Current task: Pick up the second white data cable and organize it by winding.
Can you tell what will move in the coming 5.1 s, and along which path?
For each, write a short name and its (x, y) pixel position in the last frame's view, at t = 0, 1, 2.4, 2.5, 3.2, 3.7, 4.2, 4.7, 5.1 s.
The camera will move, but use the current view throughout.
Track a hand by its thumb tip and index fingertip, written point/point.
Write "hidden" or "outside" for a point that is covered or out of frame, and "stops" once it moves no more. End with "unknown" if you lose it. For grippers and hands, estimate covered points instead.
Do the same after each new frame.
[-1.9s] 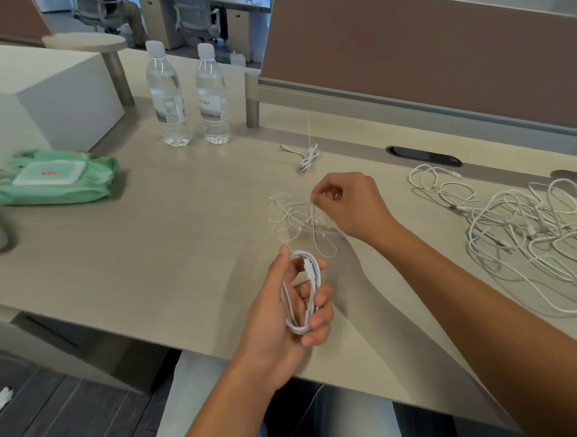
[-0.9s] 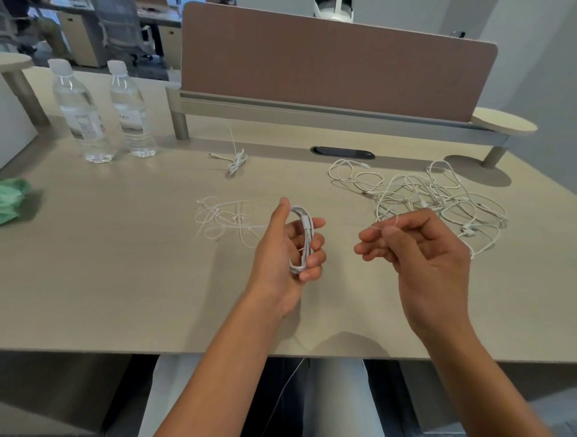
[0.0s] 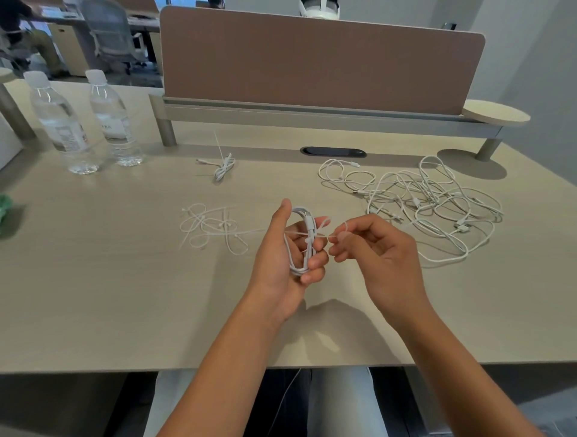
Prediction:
coiled white data cable: (301, 241) (313, 249) (313, 262) (316, 262) (309, 252) (317, 256) (312, 262) (307, 248) (308, 252)
white zip tie: (325, 236) (315, 241) (297, 200) (288, 208) (294, 230) (312, 244) (317, 242) (315, 230) (314, 229)
left hand: (290, 202)/(327, 224) (314, 209)/(329, 209) (320, 220)/(332, 233) (325, 222)/(335, 237) (303, 213)/(322, 220) (309, 215)/(333, 227) (304, 210)/(327, 225) (294, 209)/(313, 206) (305, 216)/(320, 238)
right hand: (344, 237)/(341, 236) (359, 217)/(344, 203) (299, 181)/(294, 195) (290, 188)/(285, 200) (332, 170)/(318, 169) (314, 241)/(313, 242) (313, 242)/(324, 256) (317, 232)/(318, 218) (336, 234)/(333, 239)

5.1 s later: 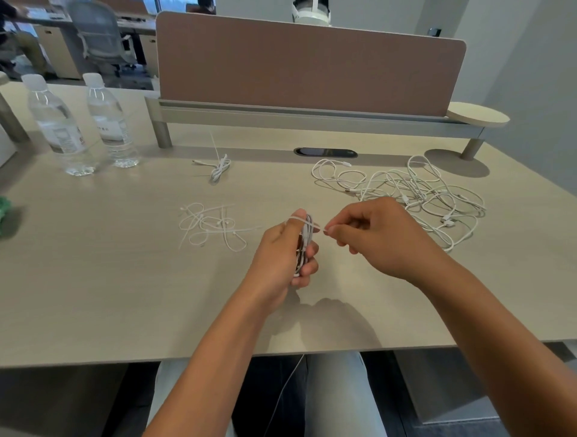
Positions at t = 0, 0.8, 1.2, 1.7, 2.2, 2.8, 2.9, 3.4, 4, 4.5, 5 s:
coiled white data cable: (304, 245) (304, 241) (313, 239) (315, 243) (317, 248) (321, 239) (323, 239) (319, 239) (313, 236) (324, 239) (330, 259)
white zip tie: (309, 223) (310, 235) (326, 241) (329, 241) (334, 243) (331, 226) (332, 231) (336, 232) (320, 228) (330, 243) (328, 253)
left hand: (301, 211)/(315, 232) (299, 222)/(334, 227) (303, 199)/(338, 226) (302, 209)/(333, 237) (317, 220)/(337, 246) (309, 206)/(337, 231) (311, 206)/(335, 235) (309, 209)/(332, 231) (300, 210)/(328, 228) (311, 210)/(331, 247) (338, 240)/(353, 267)
right hand: (330, 227)/(327, 233) (331, 242)/(333, 251) (341, 241)/(340, 249) (338, 243)/(338, 249) (328, 241)/(335, 244) (348, 223)/(332, 228) (337, 222)/(330, 230) (341, 223)/(337, 226) (334, 231)/(332, 232) (335, 248)/(338, 259) (335, 243)/(335, 254)

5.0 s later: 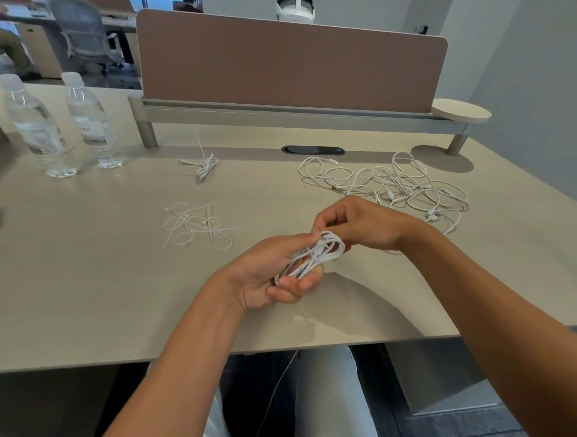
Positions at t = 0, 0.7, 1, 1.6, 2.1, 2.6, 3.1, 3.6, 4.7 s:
coiled white data cable: (312, 255) (315, 269) (316, 263) (312, 260) (313, 259) (311, 260) (308, 262) (310, 278) (321, 271)
white zip tie: (310, 250) (324, 258) (323, 250) (319, 248) (322, 250) (316, 257) (313, 259) (315, 269) (320, 257)
left hand: (319, 236)/(335, 262) (326, 251)/(338, 280) (321, 240)/(337, 271) (313, 232)/(334, 264) (316, 232)/(331, 259) (313, 240)/(322, 256) (312, 244)/(320, 259) (303, 241)/(303, 267) (316, 257)/(316, 258)
right hand: (318, 239)/(318, 250) (335, 236)/(333, 246) (331, 227)/(330, 236) (331, 234)/(331, 237) (332, 241)/(332, 245) (327, 261)/(324, 260) (325, 271)/(315, 263) (325, 260)/(321, 265) (323, 254)/(317, 260)

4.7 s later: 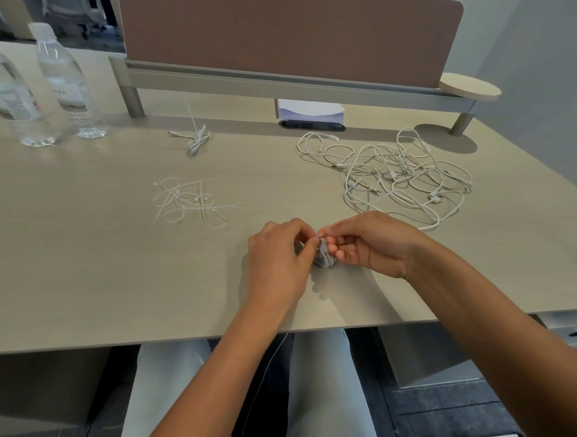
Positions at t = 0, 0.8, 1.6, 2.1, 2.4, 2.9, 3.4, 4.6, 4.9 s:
coiled white data cable: (321, 252) (318, 253) (311, 261) (311, 259) (311, 259) (310, 258) (310, 264) stops
white zip tie: (320, 238) (311, 230) (302, 240) (300, 238) (300, 237) (299, 238) (303, 242) stops
left hand: (316, 238)/(316, 238) (308, 232)/(310, 238) (300, 246)/(302, 251) (298, 245)/(302, 248) (298, 246)/(301, 249) (295, 244)/(299, 249) (298, 247)/(302, 253) (300, 241)/(302, 251) (299, 242)/(302, 252)
right hand: (324, 234)/(318, 240) (332, 225)/(325, 224) (322, 238)/(313, 231) (319, 239)/(317, 229) (315, 237)/(319, 225) (318, 236)/(313, 231) (320, 231)/(316, 226) (318, 237)/(313, 234) (318, 237)/(316, 236)

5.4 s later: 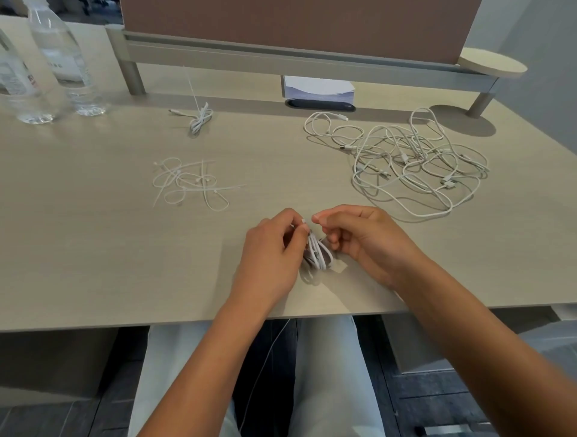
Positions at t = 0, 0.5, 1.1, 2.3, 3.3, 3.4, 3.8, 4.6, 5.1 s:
white zip tie: (307, 224) (311, 225) (314, 226) (318, 235) (313, 232) (311, 232) (305, 236) (301, 241) (303, 249)
left hand: (303, 226)/(304, 237) (305, 226)/(306, 235) (311, 228)/(311, 234) (313, 231)/(316, 234) (303, 226)/(303, 234) (297, 226)/(300, 232) (298, 228)/(299, 240) (293, 238)/(296, 250) (284, 244)/(282, 257)
right hand: (322, 226)/(312, 222) (320, 229)/(316, 225) (320, 230)/(318, 226) (321, 235)/(323, 229) (318, 234)/(318, 232) (317, 232)/(318, 230) (310, 237)/(311, 235) (305, 243)/(302, 242) (314, 248)/(311, 243)

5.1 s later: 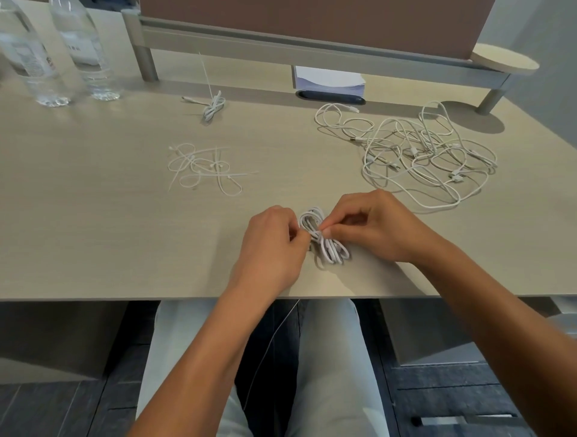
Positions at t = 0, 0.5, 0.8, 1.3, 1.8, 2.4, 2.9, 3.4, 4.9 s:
coiled white data cable: (323, 237) (334, 239) (334, 245) (331, 243) (325, 247) (316, 245) (312, 244) (286, 176) (238, 91)
white zip tie: (316, 233) (324, 232) (324, 233) (318, 237) (321, 237) (320, 242) (310, 238) (295, 181) hidden
left hand: (296, 228)/(295, 240) (312, 228)/(305, 247) (309, 227)/(300, 252) (299, 228)/(297, 255) (312, 235)/(303, 257) (309, 238)/(297, 261) (300, 231)/(302, 244) (254, 199)/(260, 205) (348, 169)/(345, 188)
right hand: (326, 233)/(323, 228) (329, 232)/(325, 230) (328, 237)/(322, 235) (328, 237)/(325, 235) (323, 242)/(319, 239) (326, 245)/(320, 241) (316, 244)/(322, 241) (297, 180)/(298, 179) (385, 173)/(378, 184)

